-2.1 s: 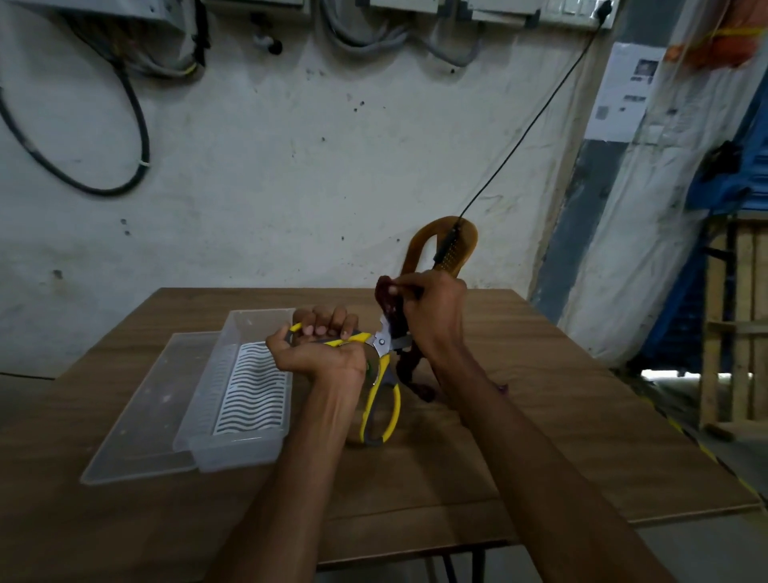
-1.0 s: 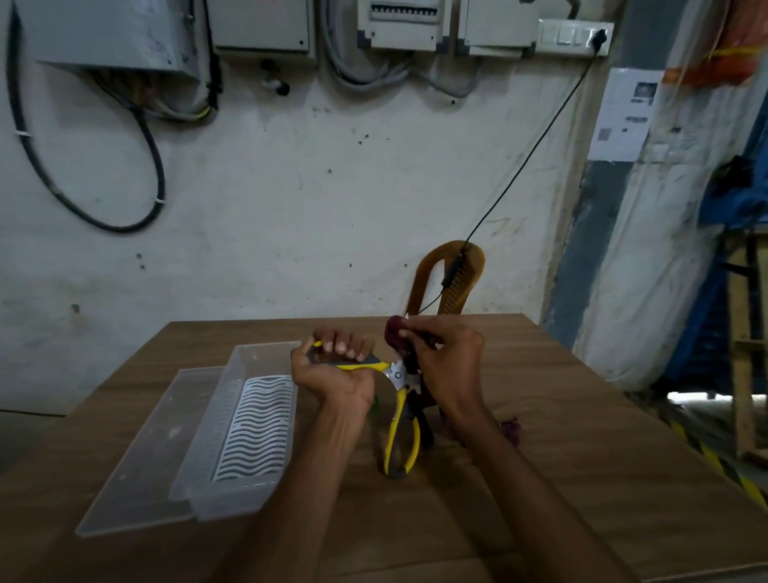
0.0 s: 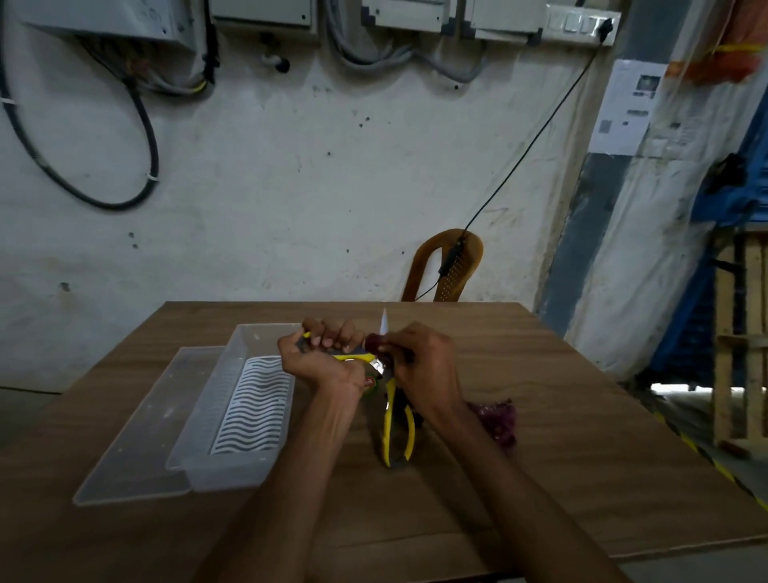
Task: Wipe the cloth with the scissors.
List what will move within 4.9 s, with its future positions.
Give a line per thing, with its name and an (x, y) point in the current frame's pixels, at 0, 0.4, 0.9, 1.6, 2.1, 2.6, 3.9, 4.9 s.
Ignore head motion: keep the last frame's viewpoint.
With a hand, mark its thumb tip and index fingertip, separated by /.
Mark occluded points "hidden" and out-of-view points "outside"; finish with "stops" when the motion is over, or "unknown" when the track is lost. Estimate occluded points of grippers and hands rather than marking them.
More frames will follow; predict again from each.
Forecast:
maroon cloth: (486, 418) (495, 419) (496, 420) (496, 421) (494, 424) (490, 422) (492, 422) (386, 359)
right hand: (394, 346)/(382, 334) (397, 331)/(387, 323) (396, 333)/(383, 327) (400, 345)/(388, 338) (399, 364)/(388, 356) (398, 348)/(388, 337) (395, 353)/(383, 344) (392, 341)/(375, 333)

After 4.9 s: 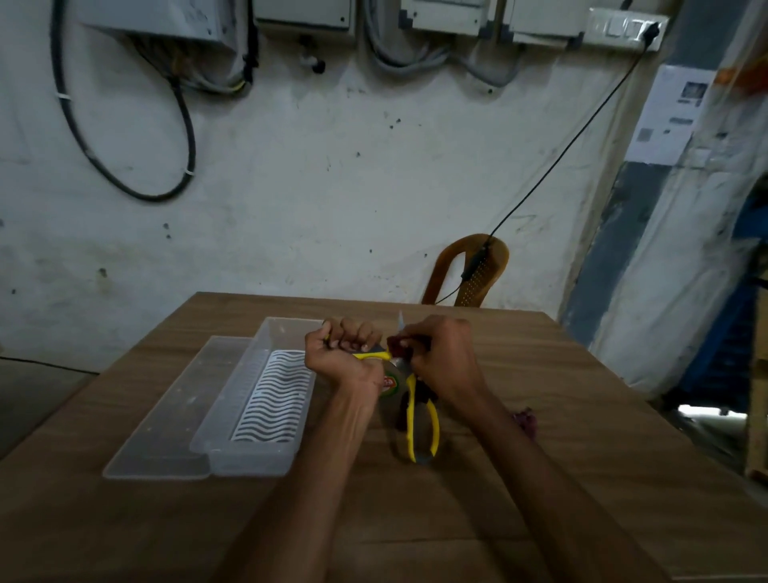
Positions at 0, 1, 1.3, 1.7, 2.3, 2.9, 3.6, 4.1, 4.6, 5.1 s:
yellow and grey scissors: (402, 369) (412, 366) (405, 364) (406, 366) (414, 379) (404, 367) (421, 368) (409, 364) (411, 365) (415, 368)
maroon cloth: (408, 361) (430, 368) (408, 350) (407, 351) (408, 366) (503, 432) (463, 381) (513, 430) (512, 424) (431, 402)
right hand: (415, 343)/(398, 334) (423, 317)/(410, 310) (415, 339)/(398, 331) (418, 347)/(404, 334) (425, 367)/(405, 358) (431, 410)/(422, 367) (470, 334)/(467, 321) (416, 357)/(406, 343) (427, 348)/(413, 338) (426, 355)/(417, 352)

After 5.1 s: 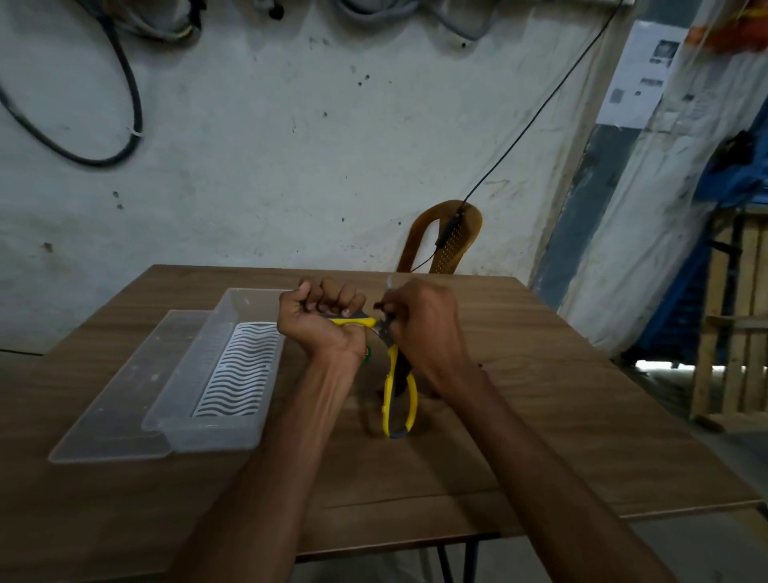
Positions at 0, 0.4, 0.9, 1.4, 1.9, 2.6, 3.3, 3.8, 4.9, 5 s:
yellow and grey scissors: (384, 333) (387, 331) (383, 329) (368, 329) (383, 325) (389, 336) (388, 336) (390, 335) (386, 336) (393, 330)
maroon cloth: (401, 367) (403, 362) (413, 352) (392, 363) (447, 349) (417, 380) (407, 370) (482, 385) (490, 388) (428, 371)
left hand: (311, 288)/(312, 308) (314, 287)/(313, 305) (308, 286)/(307, 305) (292, 284)/(296, 303) (302, 279)/(303, 299) (313, 285)/(314, 305) (321, 285)/(318, 305) stops
right hand: (396, 320)/(386, 317) (402, 310)/(387, 304) (399, 285)/(379, 281) (388, 318)/(366, 313) (462, 293)/(459, 278) (408, 353)/(392, 329) (421, 365)/(394, 346) (413, 380)/(383, 358) (414, 358)/(385, 349) (431, 334)/(410, 325)

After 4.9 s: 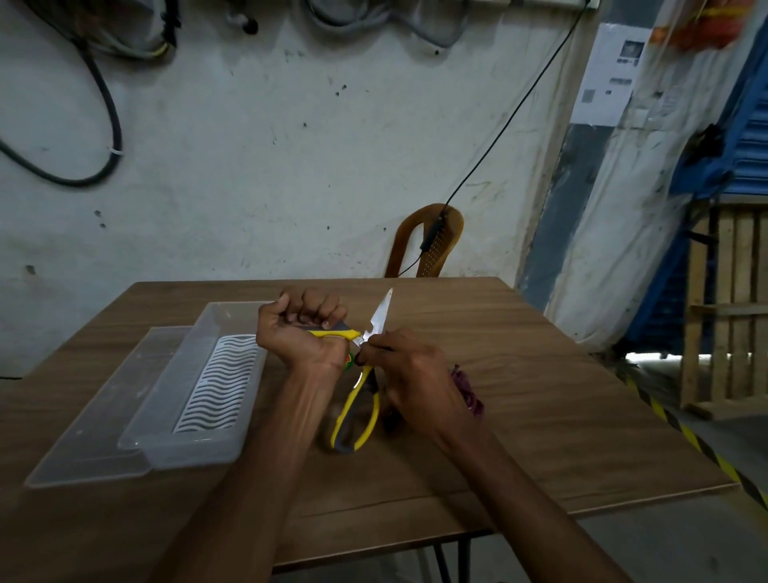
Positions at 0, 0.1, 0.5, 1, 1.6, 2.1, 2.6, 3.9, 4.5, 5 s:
yellow and grey scissors: (362, 344) (369, 337) (370, 343) (366, 339) (365, 339) (364, 342) (344, 332) (355, 339) (356, 339) (367, 341)
maroon cloth: (463, 389) (402, 376) (401, 400) (421, 350) (436, 365) (428, 374) (449, 336) (400, 380) (398, 377) (422, 379)
left hand: (294, 299)/(294, 318) (296, 297)/(296, 317) (299, 297)/(298, 317) (289, 298)/(287, 316) (288, 301)/(290, 319) (290, 301)/(291, 319) (265, 303)/(268, 319) (279, 297)/(281, 315) (280, 296)/(281, 315) (294, 297)/(294, 315)
right hand: (388, 364)/(361, 356) (404, 339)/(383, 332) (392, 338)/(374, 316) (423, 280)/(419, 270) (471, 302)/(458, 297) (438, 363)/(454, 343) (476, 299)/(469, 288) (383, 337)/(378, 346) (384, 341)/(381, 350) (417, 346)/(414, 352)

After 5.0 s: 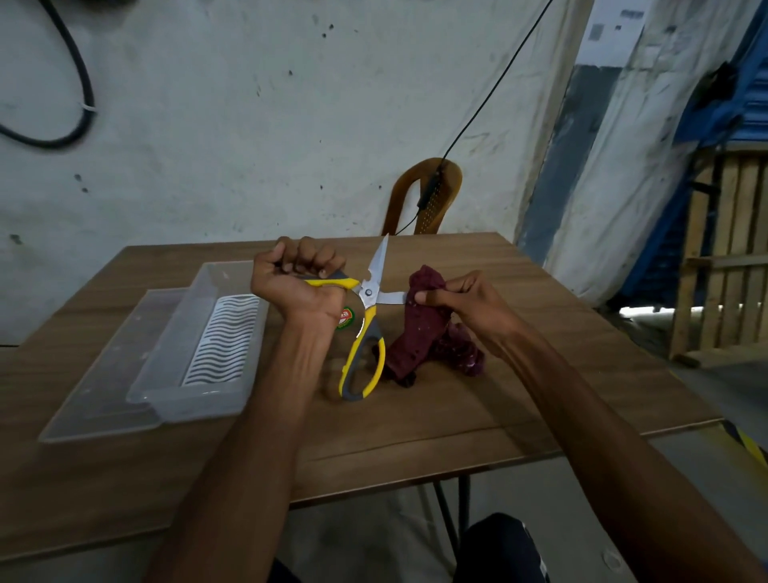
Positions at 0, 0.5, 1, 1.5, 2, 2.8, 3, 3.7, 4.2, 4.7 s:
yellow and grey scissors: (368, 293) (361, 295) (359, 293) (367, 300) (370, 300) (364, 283) (350, 266) (391, 270) (352, 259) (331, 270)
maroon cloth: (425, 329) (450, 304) (402, 321) (401, 328) (406, 325) (440, 320) (424, 321) (431, 324) (412, 317) (411, 321)
left hand: (292, 250)/(293, 268) (287, 238)/(284, 258) (281, 241)/(281, 262) (297, 245)/(292, 266) (299, 250)/(294, 270) (284, 255)/(287, 273) (270, 260)/(271, 272) (333, 291)/(312, 255) (369, 253)/(380, 248) (318, 245)/(323, 232)
right hand: (418, 298)/(415, 304) (461, 252)/(448, 246) (401, 294)/(377, 263) (363, 276)/(362, 271) (364, 266)/(375, 255) (426, 277)/(418, 275) (418, 328)/(408, 295) (435, 282)/(408, 258) (391, 256)/(365, 197) (424, 271)/(426, 252)

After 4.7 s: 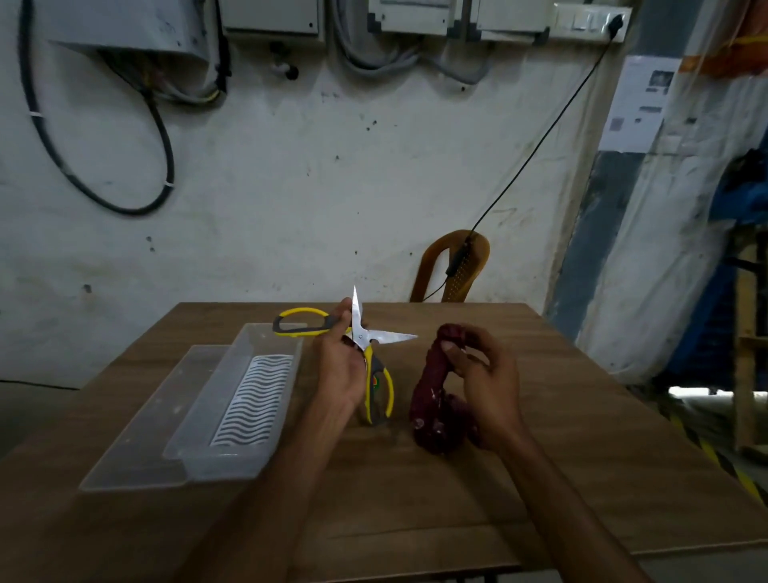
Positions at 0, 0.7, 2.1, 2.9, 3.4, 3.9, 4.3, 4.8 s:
yellow and grey scissors: (360, 338) (368, 343) (366, 356) (362, 357) (367, 356) (364, 359) stops
maroon cloth: (434, 394) (414, 431) (420, 427) (468, 418) (414, 385) (386, 372) (423, 380) (447, 408)
left hand: (350, 314)/(355, 303) (350, 309)/(353, 301) (277, 318)/(296, 348) (273, 317)/(290, 345) (273, 314)/(293, 344) (277, 312)/(294, 344) (276, 313)/(292, 344) (282, 314)/(296, 343)
right hand: (448, 345)/(451, 327) (391, 391)/(390, 379) (430, 386)/(425, 364) (394, 385)/(387, 358) (423, 373)/(429, 354) (403, 380)/(396, 344) (437, 383)/(432, 354) (440, 364)/(422, 358)

